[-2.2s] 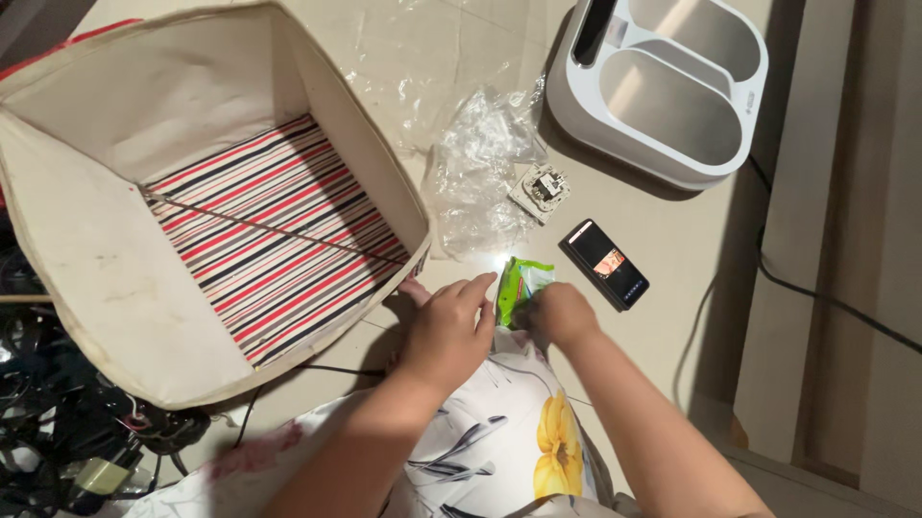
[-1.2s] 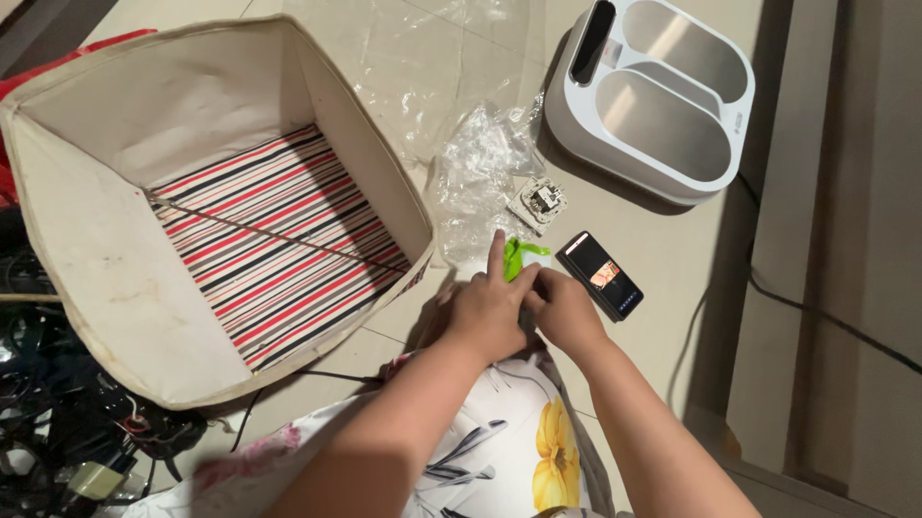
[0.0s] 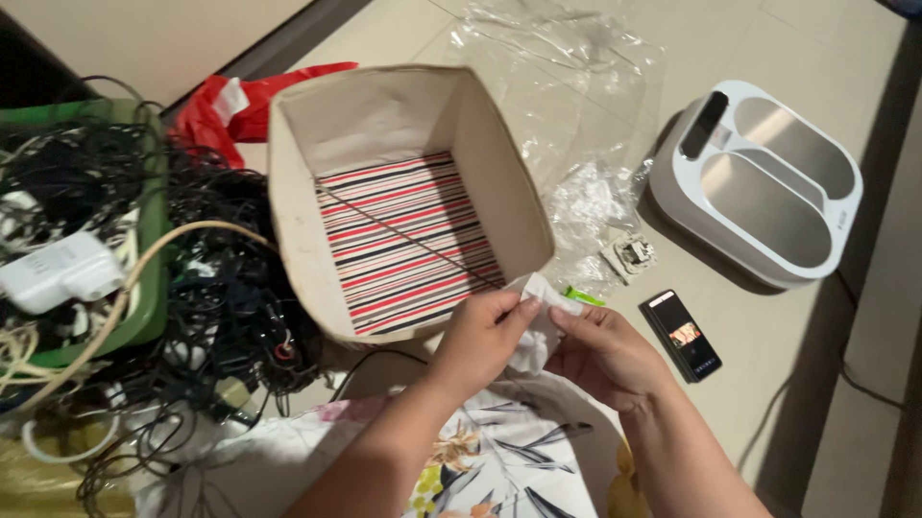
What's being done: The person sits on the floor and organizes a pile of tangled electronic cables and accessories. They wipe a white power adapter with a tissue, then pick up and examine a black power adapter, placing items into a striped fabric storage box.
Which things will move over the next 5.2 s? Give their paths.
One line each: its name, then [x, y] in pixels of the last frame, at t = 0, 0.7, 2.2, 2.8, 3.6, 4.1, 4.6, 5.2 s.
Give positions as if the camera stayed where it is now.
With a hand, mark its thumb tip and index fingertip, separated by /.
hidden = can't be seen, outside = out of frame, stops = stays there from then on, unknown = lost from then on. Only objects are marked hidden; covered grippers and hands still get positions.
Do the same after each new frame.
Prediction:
striped fabric storage box: [408, 209] [408, 209] [416, 214] [425, 223] stops
white wet wipe: [537, 324] [476, 335] [343, 305] [356, 292] [348, 206] [341, 172] [360, 220] [359, 186]
left hand: [538, 304]/[540, 322] [465, 325]/[457, 328] [288, 285]/[270, 243] [298, 300]/[276, 252] [313, 285]/[300, 232] [307, 280]/[290, 233] stops
right hand: [560, 313]/[540, 309] [492, 332]/[480, 322] [352, 323]/[344, 315] [362, 292]/[370, 292] [344, 195]/[332, 197] [348, 160]/[336, 152] [370, 211]/[367, 212] [364, 191]/[360, 185]

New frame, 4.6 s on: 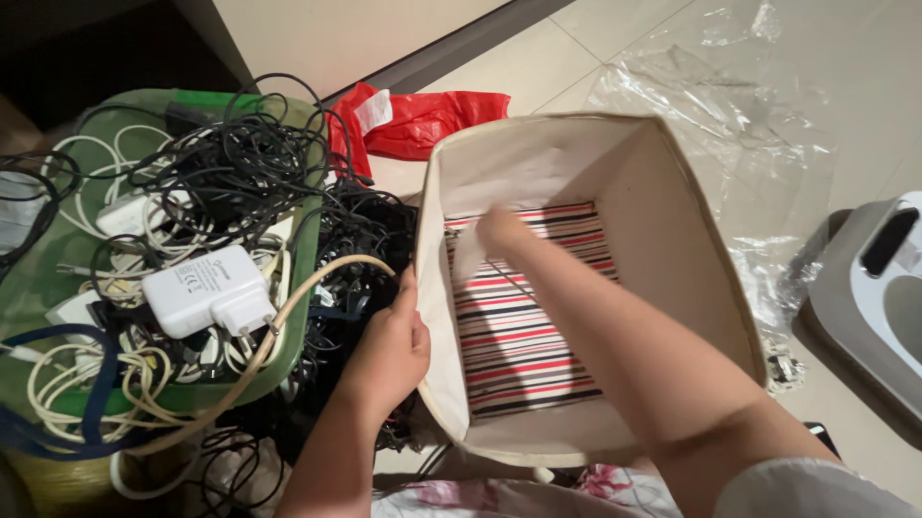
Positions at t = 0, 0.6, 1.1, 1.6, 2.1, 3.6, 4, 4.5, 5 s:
striped fabric storage box: [583, 288] [586, 289] [578, 281] [562, 272] [568, 271] [585, 274] [565, 284] [568, 292] [612, 286]
white wet wipe: [468, 252] [476, 217] [486, 233] [480, 293] [468, 195] [506, 289] [541, 332] [579, 377] [615, 302]
left hand: [421, 326]/[410, 268] [425, 325]/[415, 267] [430, 312]/[422, 261] [444, 309]/[431, 251] [439, 302]/[427, 254] [461, 347]/[454, 301] [475, 362]/[466, 316] [465, 369]/[451, 316] [472, 369]/[471, 319]
right hand: [481, 245]/[475, 244] [482, 223]/[476, 215] [497, 235]/[497, 230] [499, 334]/[464, 319] [474, 207]/[457, 200] [494, 325]/[477, 313] [481, 414]/[472, 411] [597, 374]/[585, 376] [603, 340]/[608, 331]

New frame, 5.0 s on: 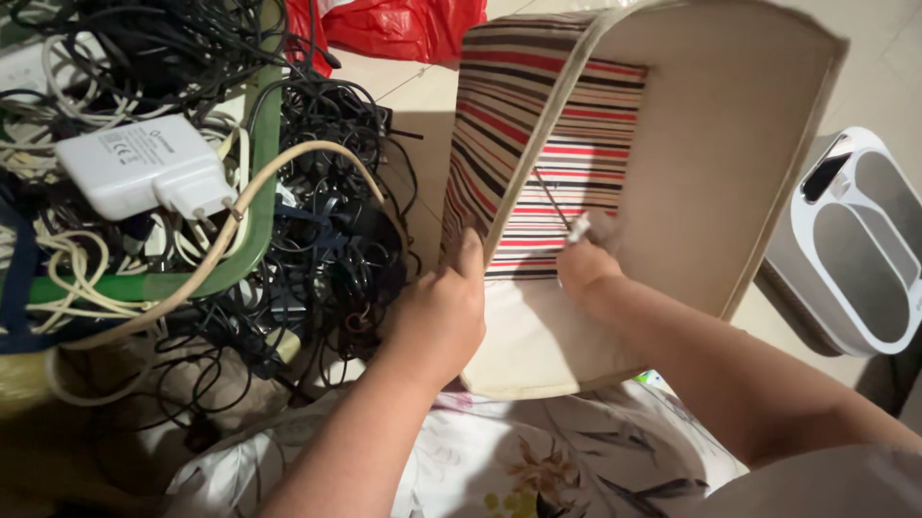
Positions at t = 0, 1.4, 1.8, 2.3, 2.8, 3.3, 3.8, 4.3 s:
striped fabric storage box: [627, 199] [624, 197] [623, 192] [631, 191] [652, 190] [637, 198] [643, 202] [615, 204]
white wet wipe: [591, 227] [492, 279] [528, 273] [548, 267] [565, 262] [580, 258] [606, 206] [638, 142]
left hand: [464, 285]/[464, 231] [474, 276]/[472, 234] [456, 264]/[449, 220] [463, 261]/[453, 216] [464, 269]/[458, 223] [454, 275]/[458, 220] [452, 278]/[457, 221] [467, 268]/[466, 199]
right hand: [576, 265]/[580, 257] [477, 263]/[485, 265] [529, 259]/[514, 260] [534, 302]/[543, 295] [466, 278]/[461, 271] [590, 262]/[588, 261] [597, 280]/[596, 276] [643, 162]/[637, 146]

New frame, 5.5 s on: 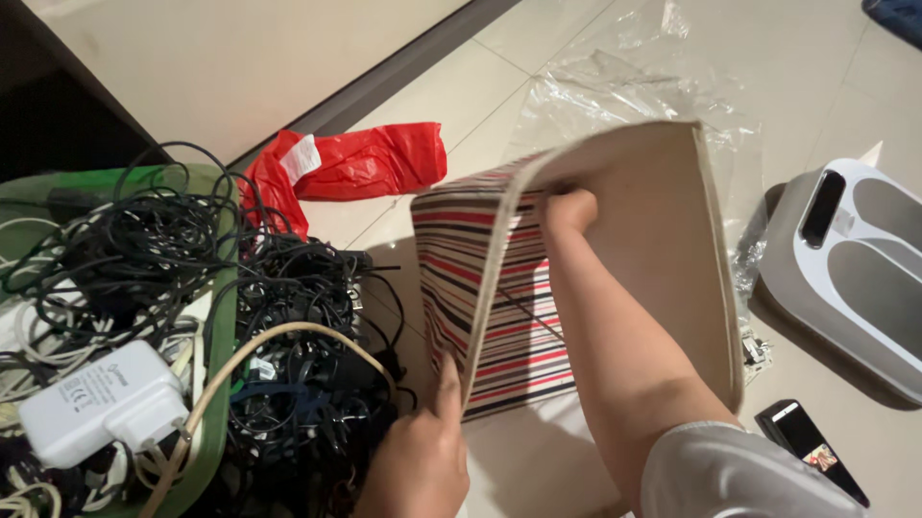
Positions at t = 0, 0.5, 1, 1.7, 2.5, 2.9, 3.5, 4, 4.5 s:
striped fabric storage box: [583, 309] [528, 321] [543, 315] [541, 310] [529, 306] [540, 293] [539, 296] [534, 303] [531, 300]
white wet wipe: hidden [429, 288] [484, 232] [432, 395] [428, 380] [432, 302] [441, 274] [449, 252] [500, 315]
left hand: [456, 437]/[446, 351] [392, 405]/[356, 344] [396, 400]/[362, 329] [394, 395]/[360, 327] [383, 395]/[354, 327] [393, 385]/[363, 320] [389, 388]/[362, 326] [392, 393]/[360, 330] [383, 393]/[355, 327]
right hand: [555, 192]/[557, 192] [442, 278]/[438, 269] [477, 235]/[481, 234] [448, 390]/[430, 392] [455, 388]/[440, 375] [446, 324]/[430, 314] [393, 326]/[394, 315] [473, 267]/[462, 263] [522, 317]/[502, 319]

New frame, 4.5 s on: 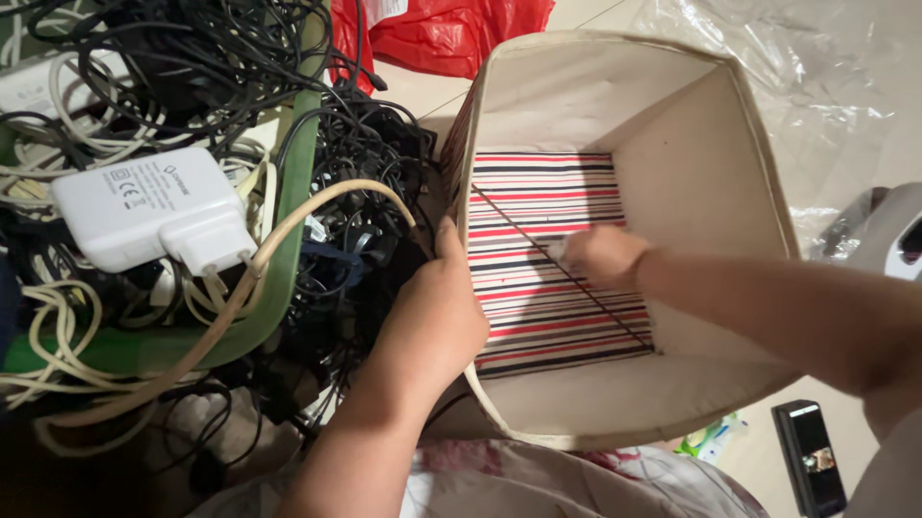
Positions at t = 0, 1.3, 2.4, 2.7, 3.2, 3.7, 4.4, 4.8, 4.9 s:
striped fabric storage box: [622, 242] [624, 259] [768, 412] [734, 302] stops
white wet wipe: [559, 252] [508, 404] hidden hidden hidden hidden hidden hidden hidden
white power adapter: [151, 210] [151, 210] [151, 210] [151, 210] [151, 210] [197, 227] [91, 277] outside outside
right hand: [582, 259]/[559, 256] [496, 398]/[486, 401] outside outside/[761, 478] outside/[797, 479] [772, 501]/[822, 428] outside/[807, 448] outside/[890, 464] outside

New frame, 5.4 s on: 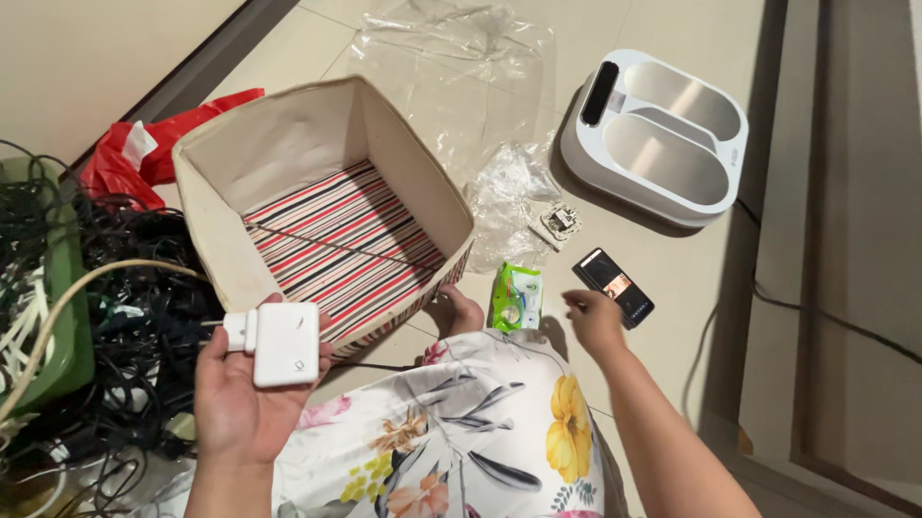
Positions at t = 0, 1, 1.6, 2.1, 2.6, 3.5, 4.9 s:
green wet wipes pack: [517, 298] [527, 297] [531, 286] [534, 246] [530, 241] [523, 246] hidden
white power adapter: [278, 342] [482, 287] [518, 280] [520, 282] [521, 283] hidden outside
white wet wipe: hidden hidden hidden hidden hidden [543, 282] outside
left hand: [222, 327]/[282, 296] [457, 256]/[496, 254] [523, 275]/[524, 258] [525, 308]/[524, 273] [513, 298]/[521, 270] [513, 300]/[518, 271] outside
right hand: [574, 305]/[567, 293] [524, 331]/[528, 320] [532, 323]/[531, 315] [529, 300]/[530, 295] [522, 307]/[526, 285] [565, 274]/[552, 273] outside

